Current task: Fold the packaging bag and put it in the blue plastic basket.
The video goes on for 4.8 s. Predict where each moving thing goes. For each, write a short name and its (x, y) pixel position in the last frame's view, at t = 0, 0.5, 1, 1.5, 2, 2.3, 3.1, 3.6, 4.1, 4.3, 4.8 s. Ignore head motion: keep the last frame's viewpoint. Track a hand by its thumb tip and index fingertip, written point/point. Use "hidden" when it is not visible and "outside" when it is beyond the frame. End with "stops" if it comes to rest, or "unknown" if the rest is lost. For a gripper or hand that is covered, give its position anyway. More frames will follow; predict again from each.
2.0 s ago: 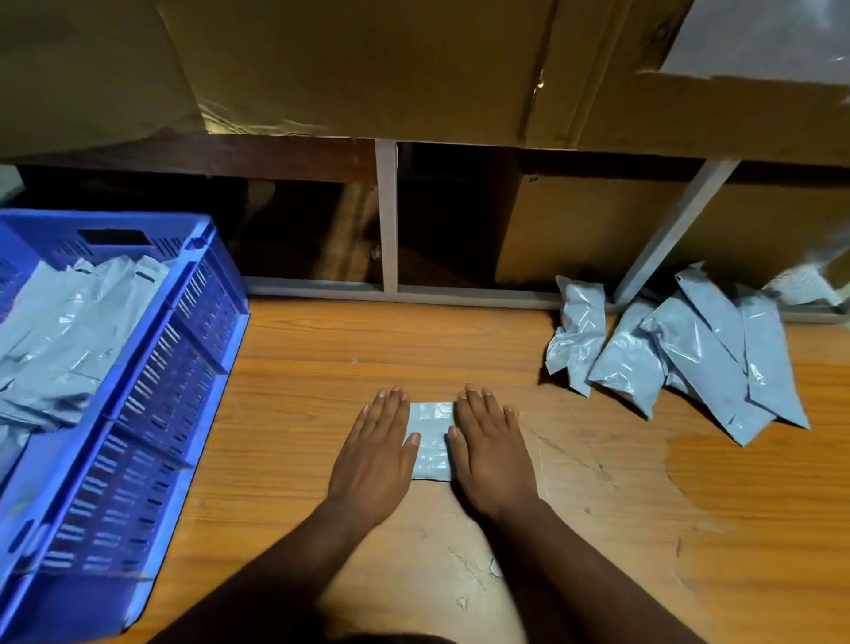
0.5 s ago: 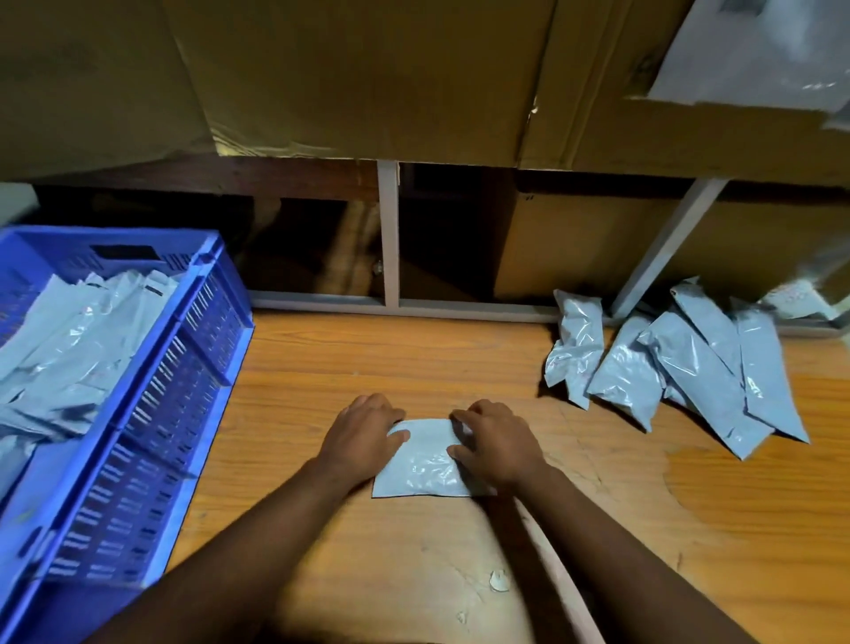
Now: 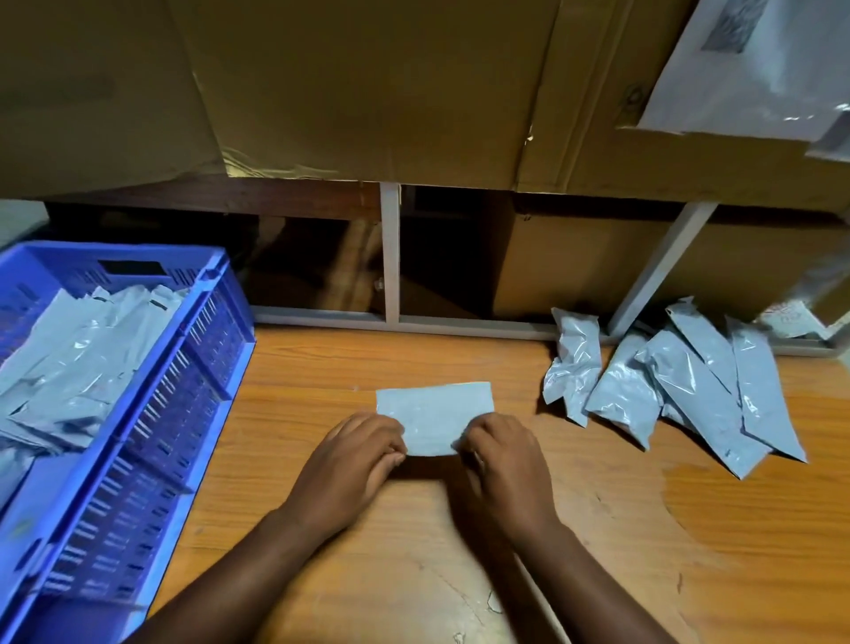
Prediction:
small grey plastic packaging bag: (434, 417) (425, 467) (429, 468) (424, 482) (253, 452) outside outside outside outside outside outside
left hand: (399, 455)/(400, 454) (418, 465)/(419, 433) (410, 469)/(397, 428) (409, 459)/(407, 443) (246, 474)/(243, 452) outside outside outside outside outside outside
right hand: (467, 457)/(462, 448) (433, 460)/(430, 425) (441, 464)/(458, 422) (437, 472)/(439, 428) (309, 435)/(287, 419) (0, 429)/outside outside outside outside outside outside

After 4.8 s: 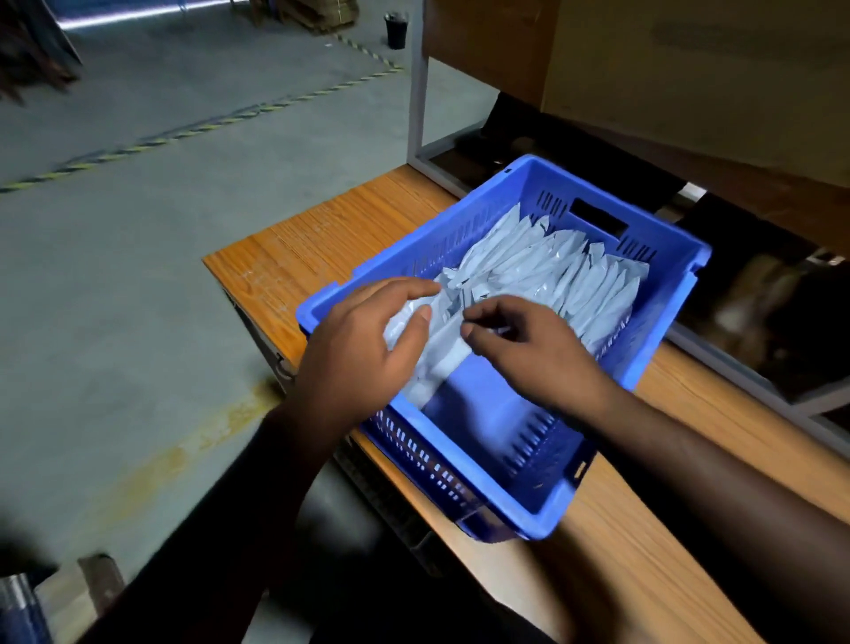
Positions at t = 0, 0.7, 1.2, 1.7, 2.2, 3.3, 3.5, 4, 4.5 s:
left hand: (419, 308)/(431, 288) outside outside outside outside outside/(840, 609) outside/(839, 605) outside/(842, 606) outside/(792, 574)
right hand: (461, 326)/(462, 320) outside outside outside outside outside outside outside outside

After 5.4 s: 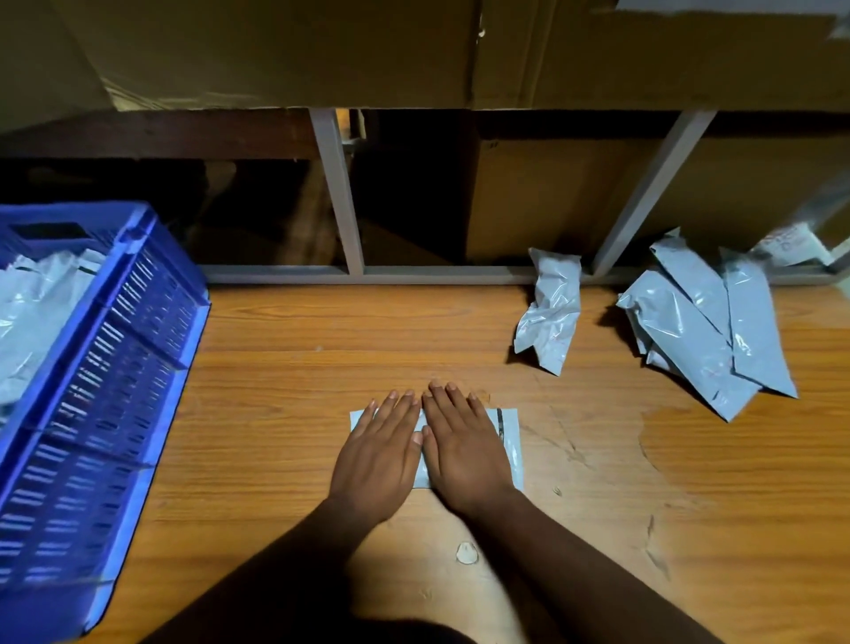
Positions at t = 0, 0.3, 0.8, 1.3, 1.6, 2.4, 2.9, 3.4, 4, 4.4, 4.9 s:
grey packaging bag with black stripe: (432, 447) (429, 449) (424, 446) (428, 446) (428, 450) (411, 432) (418, 430) (416, 431) (417, 430) (416, 436) (406, 427)
left hand: (416, 431)/(413, 405) (413, 430)/(413, 401) (396, 436)/(384, 397) (399, 437)/(377, 395) (404, 436)/(386, 395) (380, 431)/(387, 409) (394, 413)/(389, 387) (392, 415)/(380, 383) (391, 422)/(362, 383) (395, 427)/(376, 405) (374, 463)/(372, 451)
right hand: (429, 431)/(430, 401) (428, 429)/(430, 393) (457, 431)/(460, 392) (462, 437)/(477, 395) (452, 446)/(467, 411) (438, 425)/(428, 413) (410, 413)/(414, 381) (422, 413)/(437, 377) (453, 414)/(468, 373) (436, 412)/(455, 396) (437, 446)/(450, 445)

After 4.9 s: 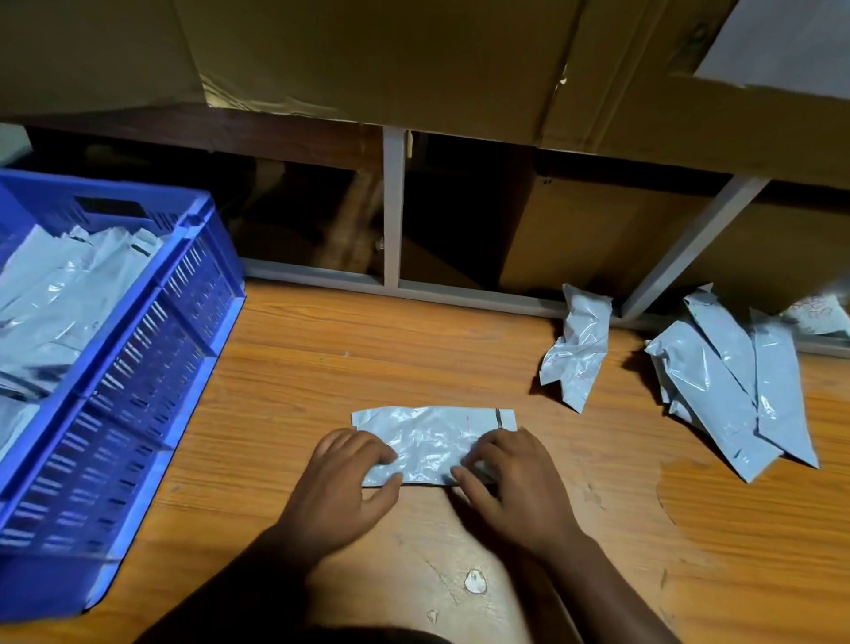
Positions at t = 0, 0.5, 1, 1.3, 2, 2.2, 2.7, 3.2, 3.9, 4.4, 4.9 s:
grey packaging bag with black stripe: (430, 444) (431, 439) (430, 442) (430, 447) (378, 462) (240, 453) outside outside outside outside outside
left hand: (395, 475)/(394, 463) (415, 428)/(413, 405) (412, 438)/(395, 401) (401, 445)/(371, 396) (331, 457)/(332, 446) (196, 475)/(195, 451) outside outside outside outside outside
right hand: (459, 468)/(471, 467) (430, 421)/(433, 389) (449, 431)/(465, 391) (469, 436)/(486, 395) (423, 432)/(424, 413) (337, 392)/(331, 366) outside outside outside outside outside

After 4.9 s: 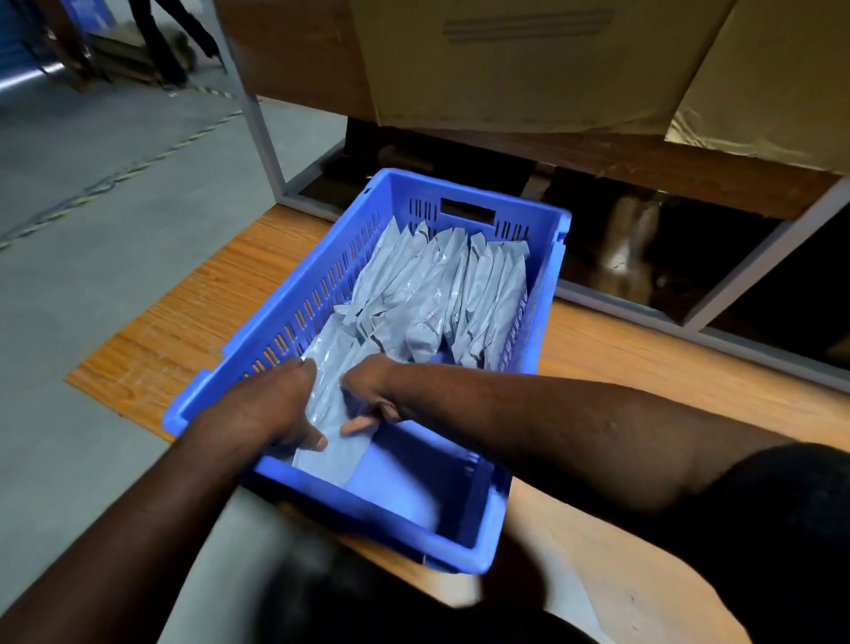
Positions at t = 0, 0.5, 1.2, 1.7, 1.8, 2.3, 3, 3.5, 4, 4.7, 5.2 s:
grey packaging bag with black stripe: (337, 405) (334, 407) (454, 456) hidden hidden hidden hidden hidden hidden hidden hidden
crumpled grey plastic packaging bag: outside outside outside outside outside outside (822, 539) (812, 546) stops
left hand: (325, 453)/(306, 391) (320, 460)/(306, 396) (626, 444)/(622, 392) outside outside outside outside outside outside outside/(849, 493) outside/(823, 482)
right hand: (350, 395)/(354, 391) (345, 397)/(349, 409) (704, 446)/(682, 427) outside outside outside outside outside outside outside outside

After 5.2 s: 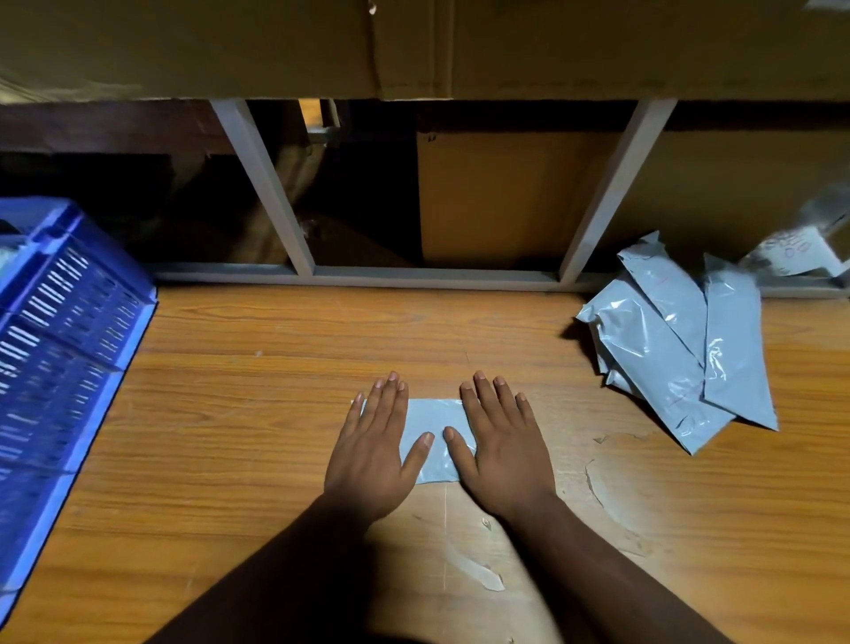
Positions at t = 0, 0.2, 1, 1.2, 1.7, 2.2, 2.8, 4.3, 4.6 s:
crumpled grey plastic packaging bag: (436, 438) (436, 439) (428, 438) (438, 435) (438, 444) (442, 442) (437, 439) (423, 406) (432, 412)
left hand: (426, 431)/(400, 383) (424, 434)/(400, 387) (370, 416)/(342, 369) (430, 433)/(425, 389) (423, 430)/(423, 391) (418, 440)/(401, 395) (401, 413)/(391, 372) (417, 395)/(413, 362) (417, 408)/(402, 368)
right hand: (453, 428)/(468, 386) (453, 428)/(468, 387) (501, 416)/(501, 382) (445, 428)/(448, 395) (443, 425)/(447, 386) (462, 424)/(481, 382) (476, 425)/(489, 379) (432, 399)/(431, 365) (455, 408)/(456, 371)

